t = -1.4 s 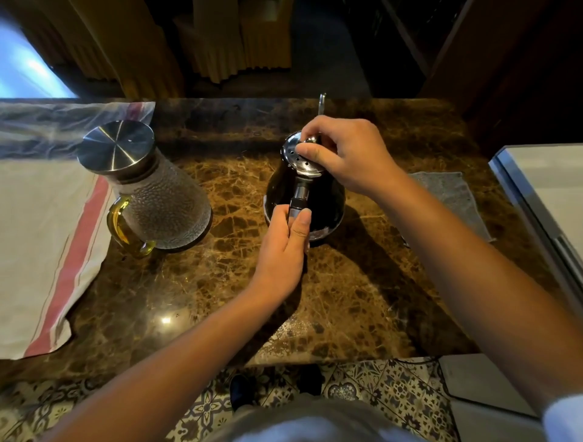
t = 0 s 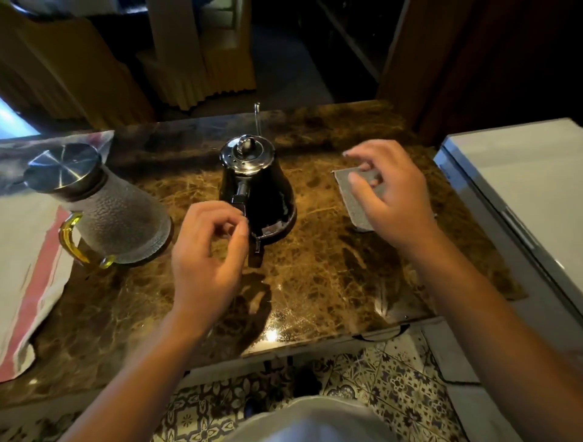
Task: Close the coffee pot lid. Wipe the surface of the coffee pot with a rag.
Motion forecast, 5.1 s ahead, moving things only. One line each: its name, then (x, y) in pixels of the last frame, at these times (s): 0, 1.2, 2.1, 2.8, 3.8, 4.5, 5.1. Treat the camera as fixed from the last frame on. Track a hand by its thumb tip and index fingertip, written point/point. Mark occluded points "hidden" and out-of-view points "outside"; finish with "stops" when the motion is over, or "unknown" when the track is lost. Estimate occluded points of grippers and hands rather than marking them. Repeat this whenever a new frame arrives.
gray rag: (360, 196) (377, 199) (361, 207) (316, 198) (281, 168) (283, 155) (284, 196)
left hand: (241, 223)/(241, 221) (354, 178)/(345, 160) (343, 180)/(350, 179) (279, 183)/(277, 183) (261, 149)/(256, 120) (262, 147)/(262, 134) (258, 148)/(260, 131)
right hand: (355, 171)/(349, 155) (383, 181)/(390, 153) (346, 163)/(348, 157) (325, 180)/(310, 182) (281, 157)/(273, 149) (284, 137)/(274, 143) (273, 189)/(290, 166)

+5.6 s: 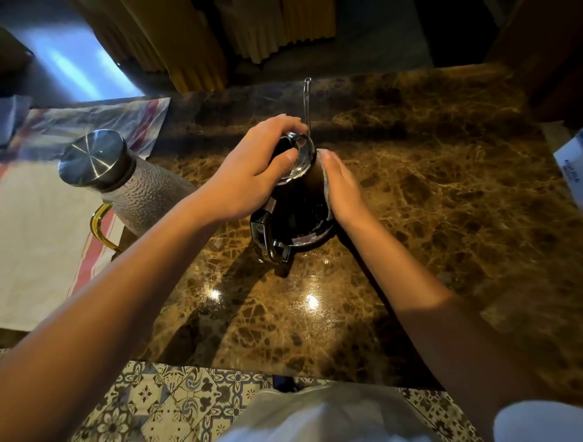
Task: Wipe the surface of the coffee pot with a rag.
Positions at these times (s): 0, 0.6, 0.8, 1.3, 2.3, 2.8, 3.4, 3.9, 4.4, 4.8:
gray rag: (324, 182) (319, 174) (329, 200) (318, 236) (322, 206) (324, 187) (311, 173) (321, 209) (321, 168) (311, 207)
left hand: (293, 153)/(301, 127) (295, 151)/(301, 126) (293, 150)/(301, 125) (292, 151)/(301, 124) (291, 150)/(300, 131) (292, 150)/(300, 131) (289, 149)/(289, 103) (297, 154)/(299, 127) (289, 153)/(298, 117) (291, 150)/(297, 120)
right hand: (320, 152)/(304, 155) (295, 189)/(325, 157) (296, 216)/(333, 182) (313, 243)/(339, 206) (322, 173)/(320, 164) (320, 150)/(310, 164) (308, 130)/(288, 124) (327, 178)/(319, 162) (297, 133)/(289, 145) (310, 193)/(327, 167)

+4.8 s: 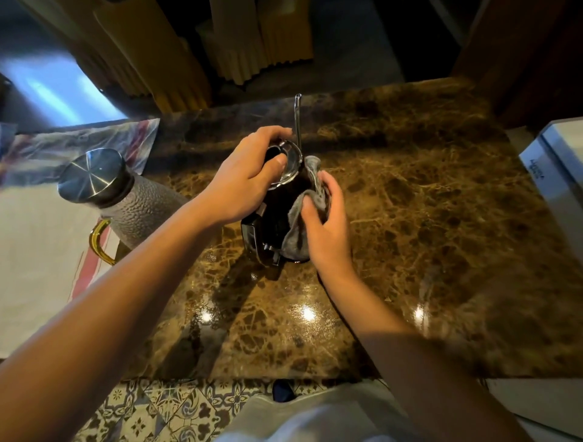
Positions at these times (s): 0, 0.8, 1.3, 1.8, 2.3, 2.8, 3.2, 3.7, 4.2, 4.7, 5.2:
gray rag: (304, 211) (321, 231) (318, 163) (280, 240) (315, 223) (335, 219) (309, 263) (289, 207) (337, 230) (273, 217) (281, 228)
left hand: (283, 158)/(287, 131) (282, 158)/(290, 136) (281, 159)/(289, 136) (282, 156)/(288, 135) (282, 159)/(288, 134) (282, 160)/(289, 136) (283, 159)/(287, 129) (277, 157)/(293, 136) (281, 154)/(282, 129) (267, 151)/(271, 143) (268, 152)/(272, 142)
right hand: (302, 197)/(316, 173) (310, 240)/(322, 185) (312, 178)/(313, 152) (297, 244)/(283, 224) (320, 232)/(315, 216) (342, 213)/(334, 200) (311, 254)/(307, 245) (295, 210)/(285, 190) (339, 211)/(337, 203) (284, 216)/(273, 198) (292, 231)/(281, 213)

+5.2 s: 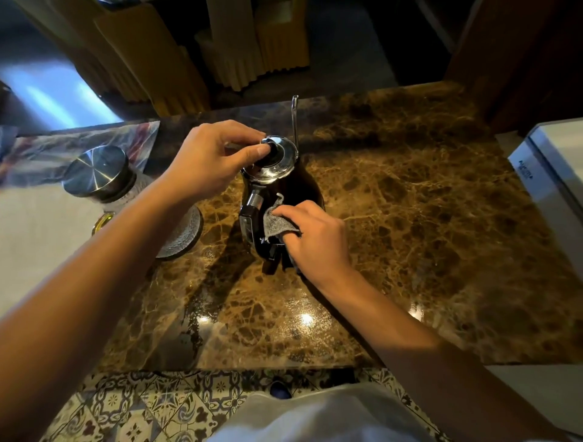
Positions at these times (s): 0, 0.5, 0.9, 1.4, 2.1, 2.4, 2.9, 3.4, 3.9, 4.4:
black gooseneck coffee pot: (281, 196) (282, 198) (282, 198) (283, 196) (270, 192) (268, 193) (266, 201) (279, 208) stops
gray rag: (279, 221) (288, 254) (343, 186) (314, 160) (343, 229) (322, 263) (305, 273) (330, 152) (299, 153) (307, 167)
left hand: (266, 147)/(270, 138) (265, 146)/(268, 138) (264, 147)/(270, 132) (283, 181)/(281, 134) (266, 161)/(273, 119) (258, 163)/(269, 125) (272, 187)/(272, 139) (276, 199)/(284, 146) (286, 173)/(267, 131) (288, 182)/(294, 151)
right hand: (289, 225)/(278, 207) (288, 256)/(285, 244) (342, 163)/(349, 151) (299, 139)/(293, 133) (329, 214)/(334, 209) (303, 250)/(306, 241) (296, 255)/(295, 239) (330, 143)/(328, 139) (300, 156)/(287, 155) (306, 177)/(291, 170)

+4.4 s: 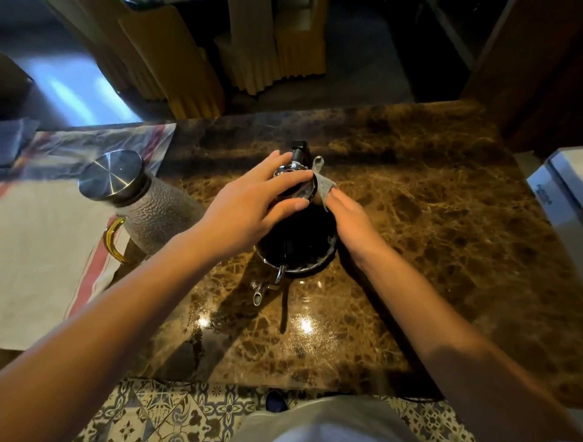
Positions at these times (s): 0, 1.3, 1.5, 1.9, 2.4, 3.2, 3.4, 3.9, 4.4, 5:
black gooseneck coffee pot: (295, 223) (295, 222) (292, 221) (294, 222) (300, 217) stops
gray rag: (322, 183) (340, 227) (325, 233) (317, 171) (326, 235) (335, 240) (340, 225) (334, 245) (349, 245) (342, 191)
right hand: (321, 193)/(306, 184) (330, 245)/(339, 220) (312, 253)/(324, 225) (322, 181)/(306, 172) (310, 256)/(321, 227) (332, 233)/(335, 238) (341, 227)/(336, 220) (335, 244)/(338, 242) (349, 242)/(349, 241) (349, 194)/(356, 188)

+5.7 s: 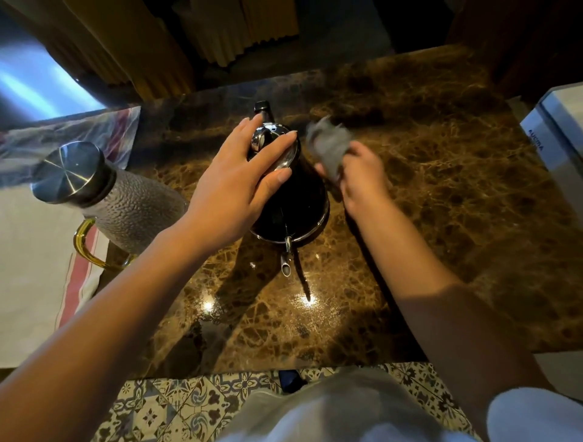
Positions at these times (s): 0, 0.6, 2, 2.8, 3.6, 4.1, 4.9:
gray rag: (329, 147) (315, 151) (316, 214) (301, 213) (294, 217) (338, 180) (317, 232)
right hand: (336, 150)/(334, 138) (318, 163)/(301, 154) (319, 199)/(323, 198) (306, 208)/(308, 199) (301, 219)/(303, 215) (343, 187)/(354, 185) (313, 243)/(313, 228)

